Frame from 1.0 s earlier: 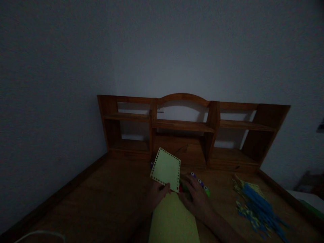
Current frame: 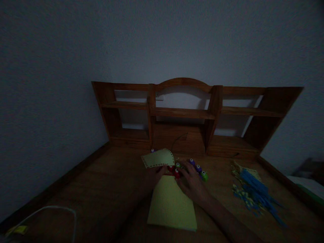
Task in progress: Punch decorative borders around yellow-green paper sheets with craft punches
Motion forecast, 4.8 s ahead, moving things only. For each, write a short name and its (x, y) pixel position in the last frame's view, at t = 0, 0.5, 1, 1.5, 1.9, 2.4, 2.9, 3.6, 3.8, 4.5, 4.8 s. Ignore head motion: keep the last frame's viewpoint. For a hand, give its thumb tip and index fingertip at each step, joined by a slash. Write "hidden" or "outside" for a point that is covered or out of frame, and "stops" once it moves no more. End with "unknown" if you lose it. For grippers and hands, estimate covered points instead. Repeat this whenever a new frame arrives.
yellow-green sheet with punched border: (158, 159) (157, 156) (156, 151) (154, 145) (152, 149) (157, 154) (159, 154) (161, 153) (167, 156) (169, 153) (169, 153)
red craft punch: (177, 174) (177, 174) (177, 174) (177, 174) (175, 180) (174, 181) (175, 179) (178, 175) stops
left hand: (165, 166)/(167, 173) (165, 166)/(166, 165) unknown
right hand: (181, 180)/(177, 168) (179, 180)/(177, 167) (180, 181)/(176, 172) (180, 181)/(175, 172) (177, 182)/(171, 178) (177, 183)/(172, 175) (178, 183)/(173, 176) (185, 173)/(184, 161) (182, 178)/(181, 160) stops

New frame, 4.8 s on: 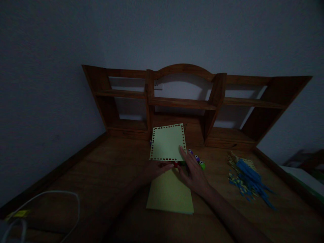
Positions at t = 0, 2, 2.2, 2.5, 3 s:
yellow-green sheet with punched border: (168, 143) (162, 150) (162, 147) (160, 142) (162, 145)
purple craft punch: (190, 165) (190, 165) (190, 165) (190, 162) (190, 154)
left hand: (172, 165)/(174, 166) (164, 161)/(164, 164) (163, 156)/(165, 164) (164, 153)/(164, 163) (165, 157)/(167, 171)
right hand: (182, 167)/(183, 150) (187, 169)/(189, 162) (188, 169)/(189, 162) (188, 166)/(190, 156) (190, 156)/(189, 154)

